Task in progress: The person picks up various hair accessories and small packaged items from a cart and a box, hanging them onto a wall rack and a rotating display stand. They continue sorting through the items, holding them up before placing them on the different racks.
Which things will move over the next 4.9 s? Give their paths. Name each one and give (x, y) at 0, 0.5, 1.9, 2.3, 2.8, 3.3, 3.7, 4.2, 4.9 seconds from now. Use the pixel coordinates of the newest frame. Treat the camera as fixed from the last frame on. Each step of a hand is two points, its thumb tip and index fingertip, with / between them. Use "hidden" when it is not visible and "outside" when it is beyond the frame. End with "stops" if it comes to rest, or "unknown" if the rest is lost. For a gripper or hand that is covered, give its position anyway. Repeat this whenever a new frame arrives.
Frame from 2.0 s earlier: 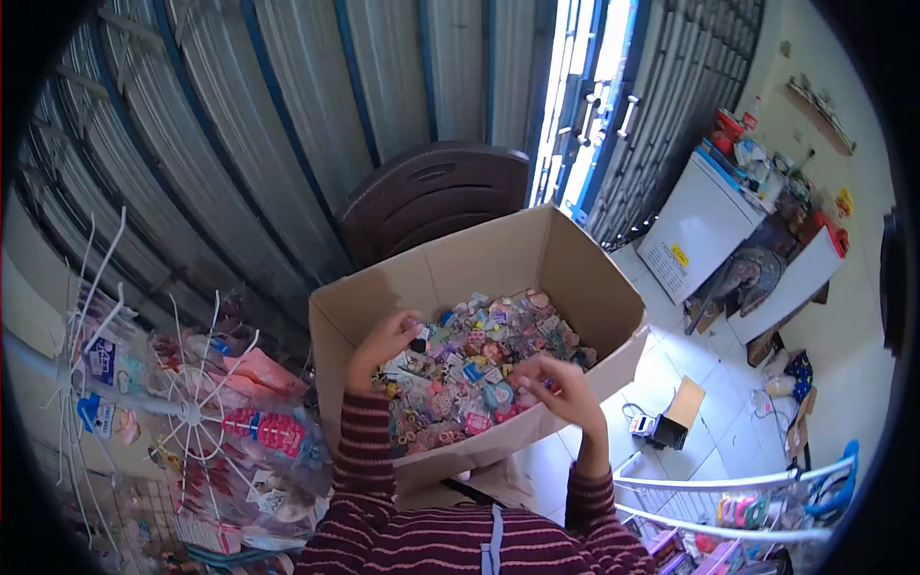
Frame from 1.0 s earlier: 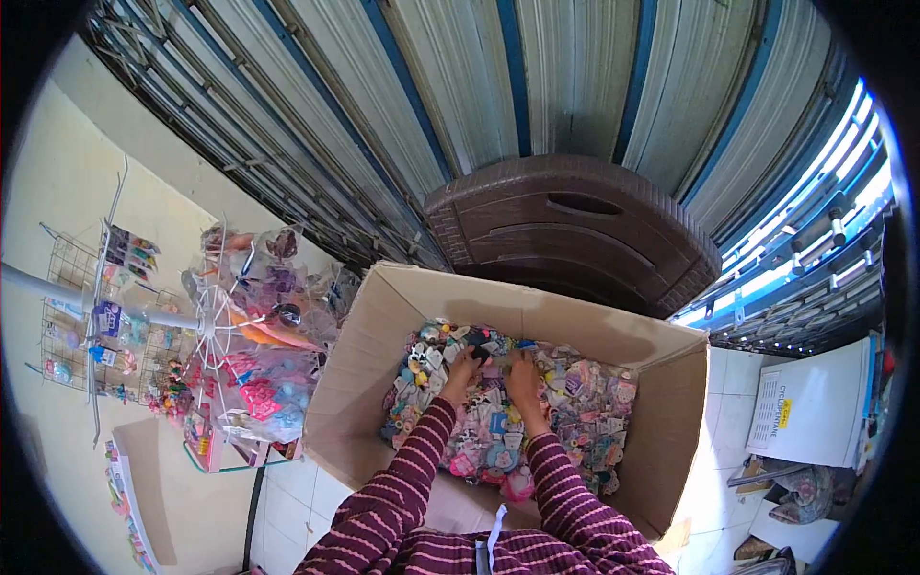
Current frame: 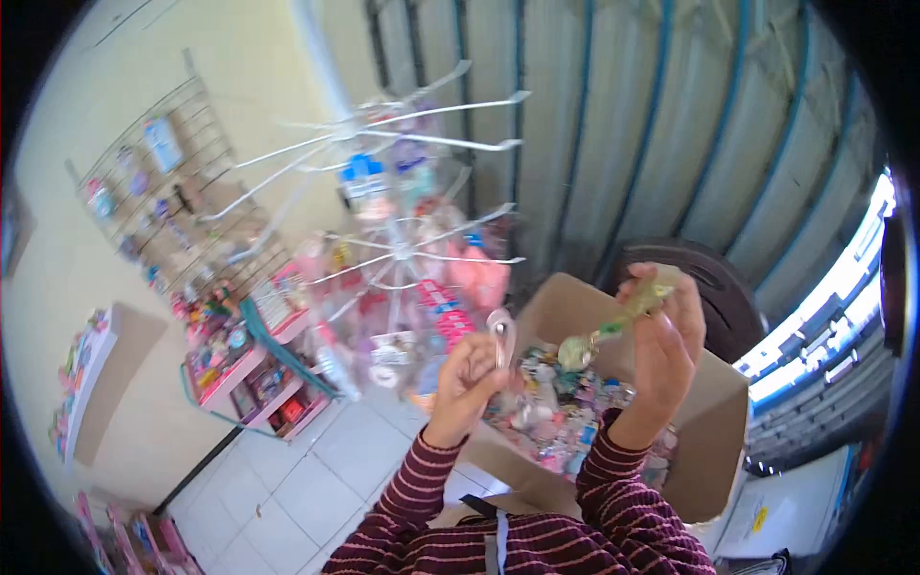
green strap keychain with charm: (621, 316) (67, 403) (187, 174) (194, 185) (175, 178) (175, 178) (175, 178) (175, 178) hidden
pale pink strap keychain: (500, 345) (228, 457) (192, 281) (186, 264) (205, 241) (211, 205) (209, 175) (223, 199) hidden
left hand: (505, 375)/(496, 343) (221, 455)/(214, 442) (190, 277)/(190, 278) (184, 262)/(184, 263) (201, 242)/(198, 239) (205, 239)/(203, 231) (190, 250)/(190, 244) (208, 258)/(212, 256) (268, 350)/(273, 346)
right hand: (665, 318)/(654, 273) (229, 441)/(206, 373) (199, 169)/(205, 172) (203, 167)/(207, 168) (203, 235)/(204, 229) (209, 201)/(209, 207) (208, 169)/(207, 176) (236, 199)/(241, 199) (332, 468)/(339, 467)

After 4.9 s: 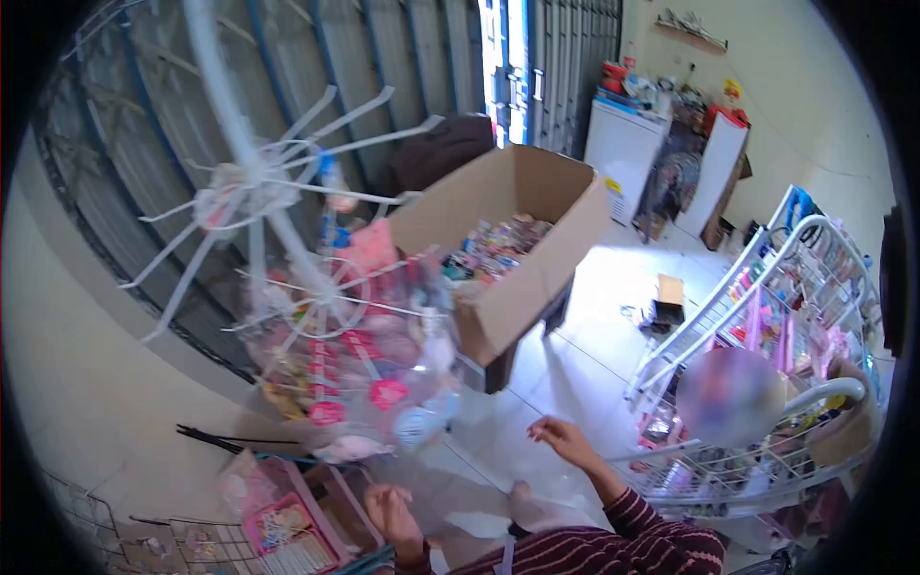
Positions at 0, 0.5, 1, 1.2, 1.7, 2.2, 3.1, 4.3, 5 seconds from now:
black charm on white card: hidden hidden hidden hidden hidden hidden (463, 152) outside outside
red and dark charm on white card: hidden hidden hidden hidden hidden hidden (453, 224) outside outside
left hand: (392, 494)/(386, 488) (536, 340)/(533, 337) (467, 216)/(465, 214) (458, 199)/(454, 198) (459, 261)/(446, 253) (446, 264)/(437, 263) (451, 230)/(450, 223) (491, 569)/outside outside
right hand: (536, 432)/(531, 432) (652, 377)/(647, 379) (592, 229)/(590, 231) (540, 177)/(537, 177) (464, 245)/(457, 242) (463, 266)/(456, 257) (467, 154)/(444, 155) outside outside

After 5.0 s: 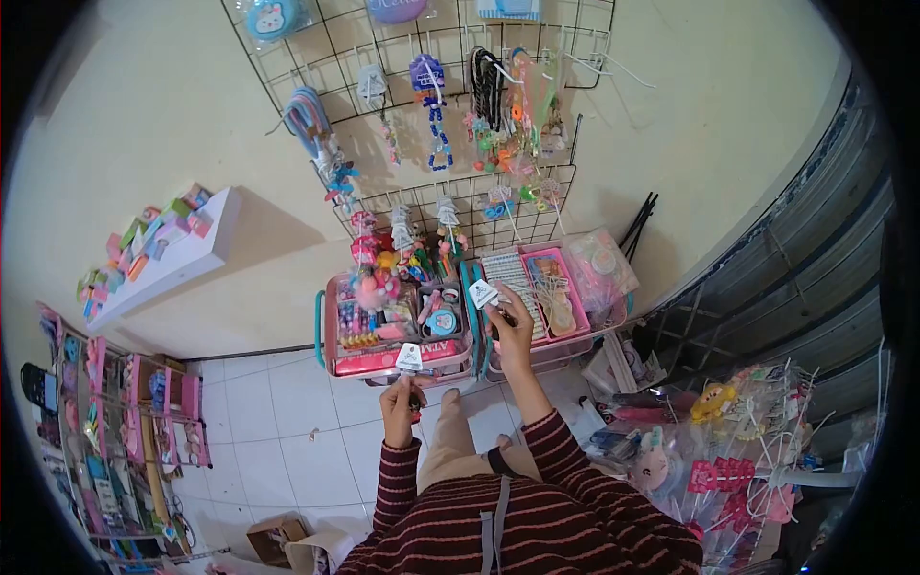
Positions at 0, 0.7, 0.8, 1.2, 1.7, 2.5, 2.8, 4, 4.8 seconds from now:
black charm on white card: (496, 305) (471, 270) (473, 270) (469, 268) (464, 247) hidden hidden hidden hidden
red and dark charm on white card: (411, 378) (391, 285) (392, 282) (385, 287) (385, 288) (447, 278) (454, 270) hidden hidden
left hand: (405, 377)/(427, 384) (391, 291)/(406, 301) (392, 290)/(406, 298) (388, 296)/(399, 303) (389, 300)/(396, 304) (435, 313)/(440, 314) (436, 316)/(443, 306) (530, 469)/(532, 469) outside
right hand: (488, 307)/(493, 290) (469, 265)/(471, 266) (469, 267)/(474, 268) (468, 266)/(470, 268) (462, 243)/(465, 246) (449, 272)/(443, 272) (455, 263)/(450, 265) (535, 502)/(533, 496) outside

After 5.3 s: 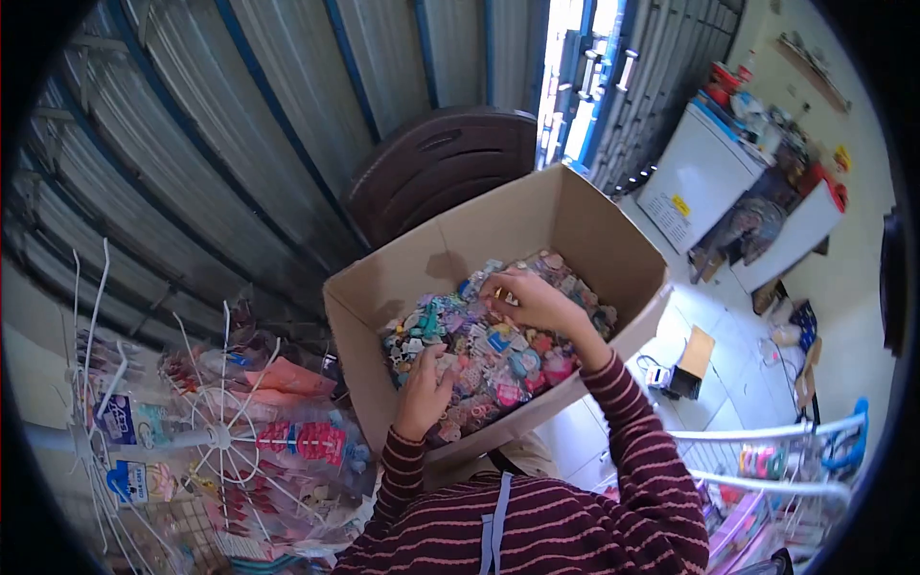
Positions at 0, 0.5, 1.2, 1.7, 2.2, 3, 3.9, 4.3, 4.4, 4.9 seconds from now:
blue bead strap on purple card: hidden hidden (450, 302) (434, 252) outside outside outside hidden hidden hidden
pink bead strap on purple card: hidden hidden (435, 318) (389, 336) outside outside outside outside stops
left hand: (451, 367)/(440, 348) (452, 342)/(451, 346) (436, 318)/(438, 321) (355, 342)/(358, 333) outside outside outside outside stops
right hand: (494, 300)/(492, 292) (458, 296)/(448, 290) (446, 304)/(439, 300) (446, 256)/(434, 251) outside outside unknown

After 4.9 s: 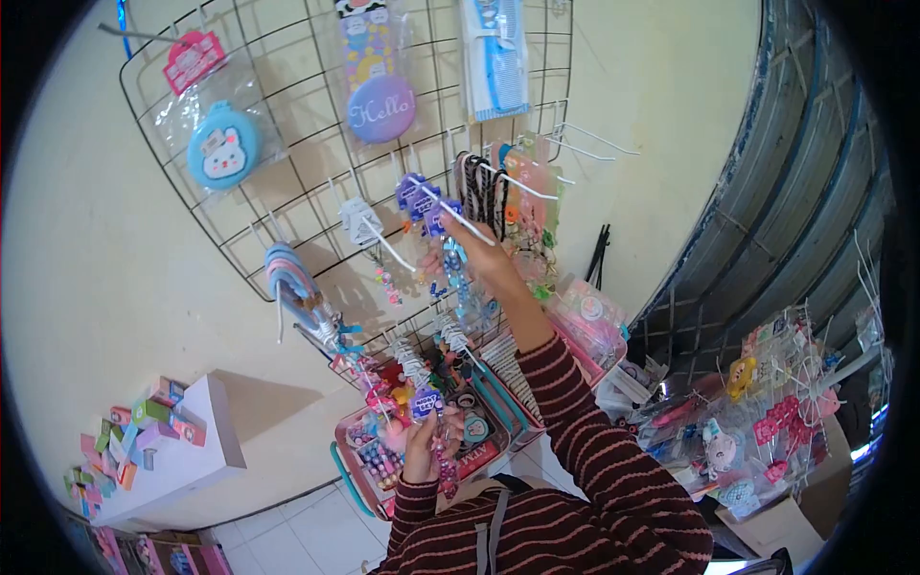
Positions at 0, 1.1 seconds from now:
blue bead strap on purple card: (453, 254) (432, 240)
pink bead strap on purple card: (438, 440) (492, 321)
left hand: (427, 411)/(452, 411) (465, 419)/(480, 396)
right hand: (445, 218)/(433, 234) (500, 278)/(487, 267)

